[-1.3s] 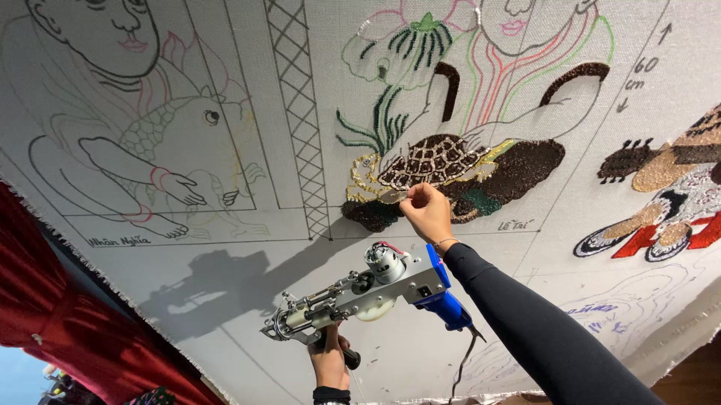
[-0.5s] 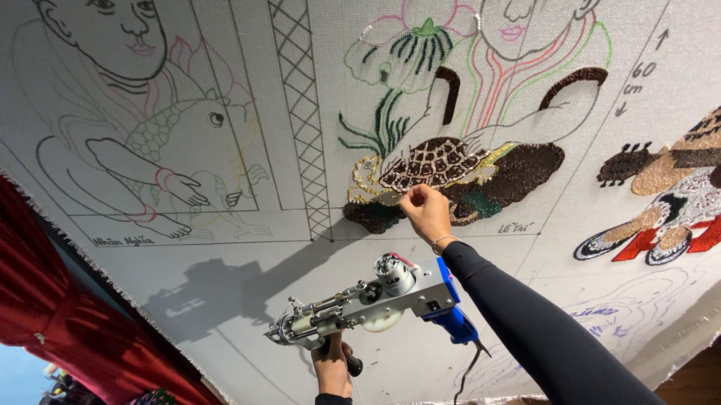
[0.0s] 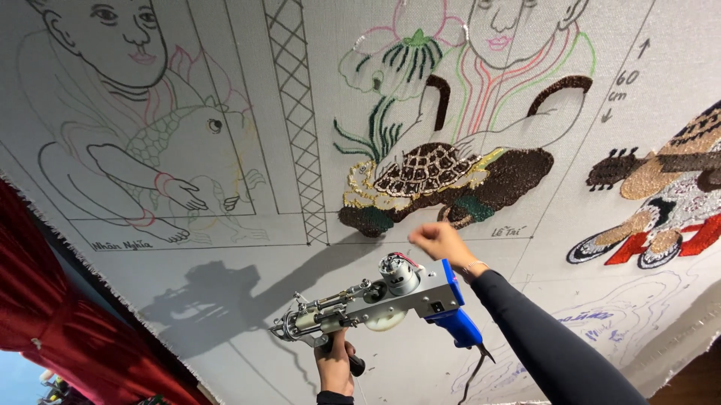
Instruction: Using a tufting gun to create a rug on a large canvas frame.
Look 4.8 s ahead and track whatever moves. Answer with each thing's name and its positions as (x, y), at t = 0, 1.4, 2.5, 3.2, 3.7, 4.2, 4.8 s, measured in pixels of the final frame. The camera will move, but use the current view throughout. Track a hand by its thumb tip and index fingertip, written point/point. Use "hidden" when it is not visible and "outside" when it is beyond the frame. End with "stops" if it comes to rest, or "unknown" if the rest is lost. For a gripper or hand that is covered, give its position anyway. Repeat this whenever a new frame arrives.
silver tufting gun with blue handle: (386, 304) (422, 287) (497, 258) (508, 263) (504, 265) (487, 253) (474, 245)
left hand: (344, 326)/(343, 330) (358, 299)/(366, 303) (424, 254)/(417, 248) (433, 267)/(429, 273) (431, 263)/(425, 269) (428, 241)/(419, 252) (420, 235)/(412, 242)
right hand: (415, 231)/(417, 239) (415, 350)/(397, 314) (524, 295)/(507, 299) (534, 307)/(518, 310) (525, 309)/(510, 312) (499, 291)/(485, 299) (479, 277)/(468, 288)

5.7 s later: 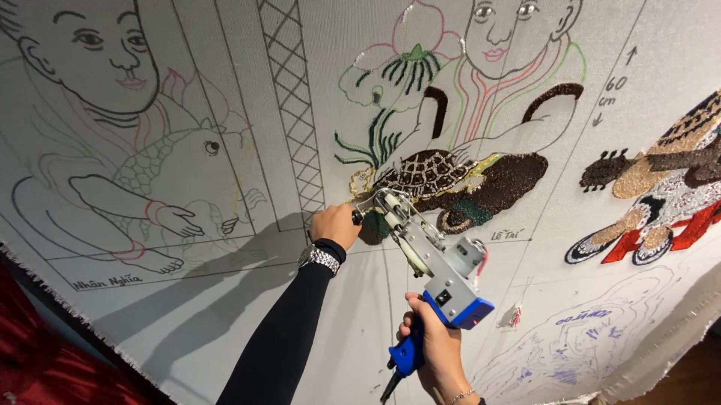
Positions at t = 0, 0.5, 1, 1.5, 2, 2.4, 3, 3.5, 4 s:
silver tufting gun with blue handle: (430, 259) (431, 256) (431, 253) (432, 250) (435, 253) (436, 253) (438, 247) (440, 248) (472, 258)
left hand: (361, 223)/(352, 221) (360, 226)/(350, 223) (362, 224)/(352, 220) (362, 223)/(352, 219) (364, 223)/(355, 218) (360, 220)/(351, 218) (361, 217)/(353, 214) (364, 218)/(356, 216) (405, 238)/(395, 244)
right hand: (412, 300)/(408, 299) (413, 303)/(409, 301) (413, 300)/(409, 298) (413, 298)/(410, 296) (416, 301)/(413, 298) (414, 299)/(407, 292) (418, 293)/(412, 289) (421, 294)/(416, 291) (470, 315)/(453, 300)

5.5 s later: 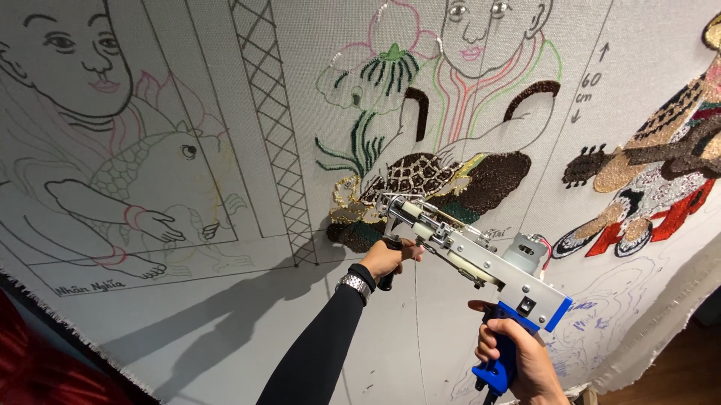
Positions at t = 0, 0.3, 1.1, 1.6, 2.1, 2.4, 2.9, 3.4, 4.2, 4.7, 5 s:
silver tufting gun with blue handle: (484, 263) (480, 256) (441, 248) (421, 253) (423, 248) (423, 247) (429, 245) (472, 250) (505, 250) stops
left hand: (422, 248)/(419, 255) (421, 245)/(418, 253) (396, 231)/(393, 241) (364, 224)/(349, 216) (356, 218)/(347, 223) (355, 220)/(346, 223) (361, 219)/(352, 223) (408, 232)/(412, 224) (436, 229)/(437, 234) (383, 186)/(378, 195) (374, 187)/(373, 191)
right hand: (494, 321)/(476, 314) (488, 318)/(466, 304) (435, 302)/(428, 287) (405, 304)/(402, 291) (406, 300)/(401, 294) (407, 299)/(403, 294) (415, 299)/(410, 295) (477, 312)/(458, 297) (519, 319)/(494, 298) (524, 322)/(501, 302) (518, 321)/(495, 303)

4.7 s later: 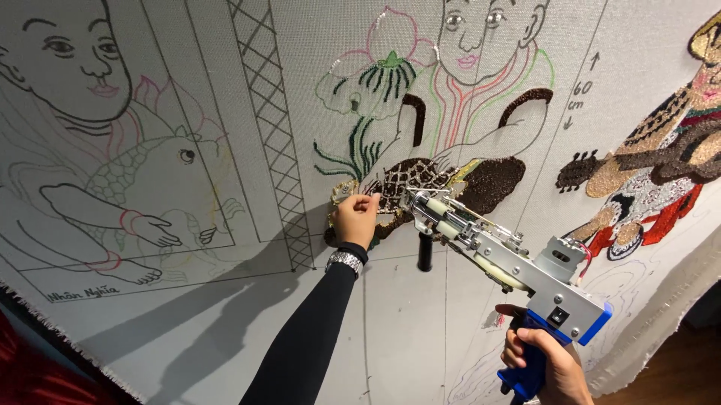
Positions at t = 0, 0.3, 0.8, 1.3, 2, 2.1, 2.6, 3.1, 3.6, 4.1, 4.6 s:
silver tufting gun with blue handle: (507, 261) (502, 261) (494, 260) (487, 257) (478, 249) (476, 247) (449, 243) (459, 242) stops
left hand: (381, 194)/(376, 203) (372, 195)/(370, 199) (390, 233)/(388, 236) (428, 245)/(425, 241) (427, 246)/(417, 252) (425, 242)/(415, 248) (404, 228)/(400, 223) (416, 229)/(418, 238) (419, 239)/(413, 247) (417, 237)/(416, 242) (414, 232)/(414, 238)
right hand: (523, 329)/(499, 309) (517, 329)/(493, 311) (510, 329)/(485, 310) (500, 323)/(478, 306) (491, 311)/(469, 297) (490, 309)/(468, 293) (448, 296)/(442, 281) (461, 298)/(452, 283) (468, 296)/(456, 280) (467, 296)/(455, 281) (462, 295)/(451, 283)

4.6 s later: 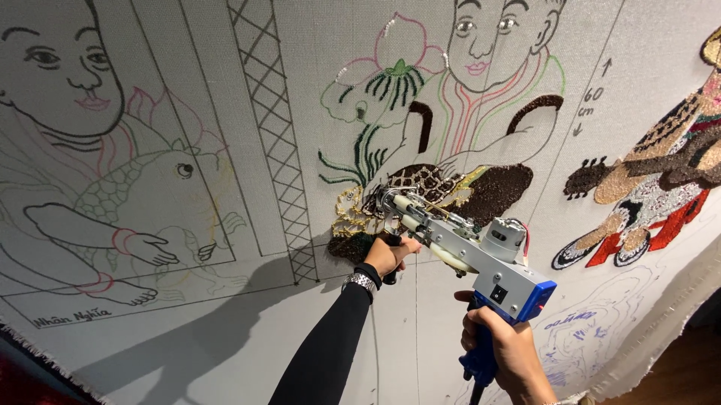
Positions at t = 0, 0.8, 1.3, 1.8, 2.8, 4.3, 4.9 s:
silver tufting gun with blue handle: (466, 254) (458, 252) (456, 252) (472, 257) (497, 260) (453, 252) (456, 252)
left hand: (418, 244)/(418, 250) (402, 231)/(399, 242) (400, 229)/(397, 240) (411, 237)/(410, 240) (440, 253)/(437, 250) (398, 229)/(396, 238) (402, 227)/(399, 237)
right hand: (473, 312)/(460, 299) (458, 310)/(450, 306) (456, 310)/(449, 306) (475, 314)/(461, 303) (517, 328)/(494, 311) (453, 310)/(445, 305) (458, 309)/(449, 302)

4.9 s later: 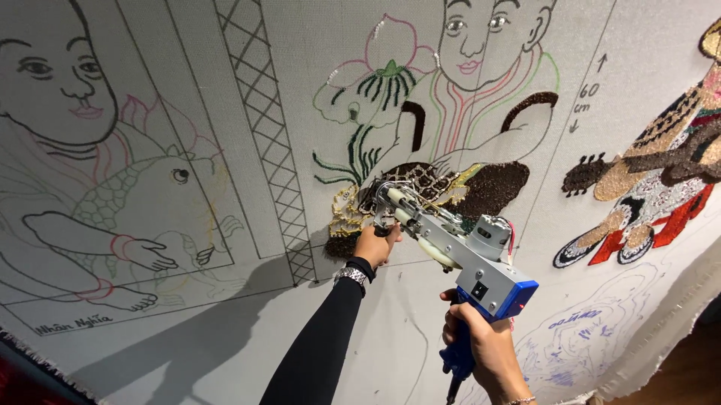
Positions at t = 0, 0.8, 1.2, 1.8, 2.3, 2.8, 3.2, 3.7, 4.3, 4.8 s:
silver tufting gun with blue handle: (455, 250) (513, 252) (499, 261) (487, 270) (479, 263) (443, 259) (428, 263) (435, 255) (437, 254) (445, 255)
left hand: (401, 226)/(399, 236) (445, 242)/(445, 246) (437, 252)/(436, 255) (434, 263)/(431, 264) (426, 257)/(422, 259) (399, 244)/(393, 250) (377, 241)/(367, 246) (369, 236)/(358, 243) (371, 235)/(361, 243) (377, 235)/(365, 245)
right hand: (455, 306)/(447, 300) (530, 323)/(503, 302) (519, 327)/(493, 310) (509, 340)/(484, 320) (498, 331)/(474, 312) (444, 319)/(436, 302) (420, 317)/(422, 309) (425, 310)/(415, 306) (430, 311)/(422, 307) (439, 314)/(430, 309)

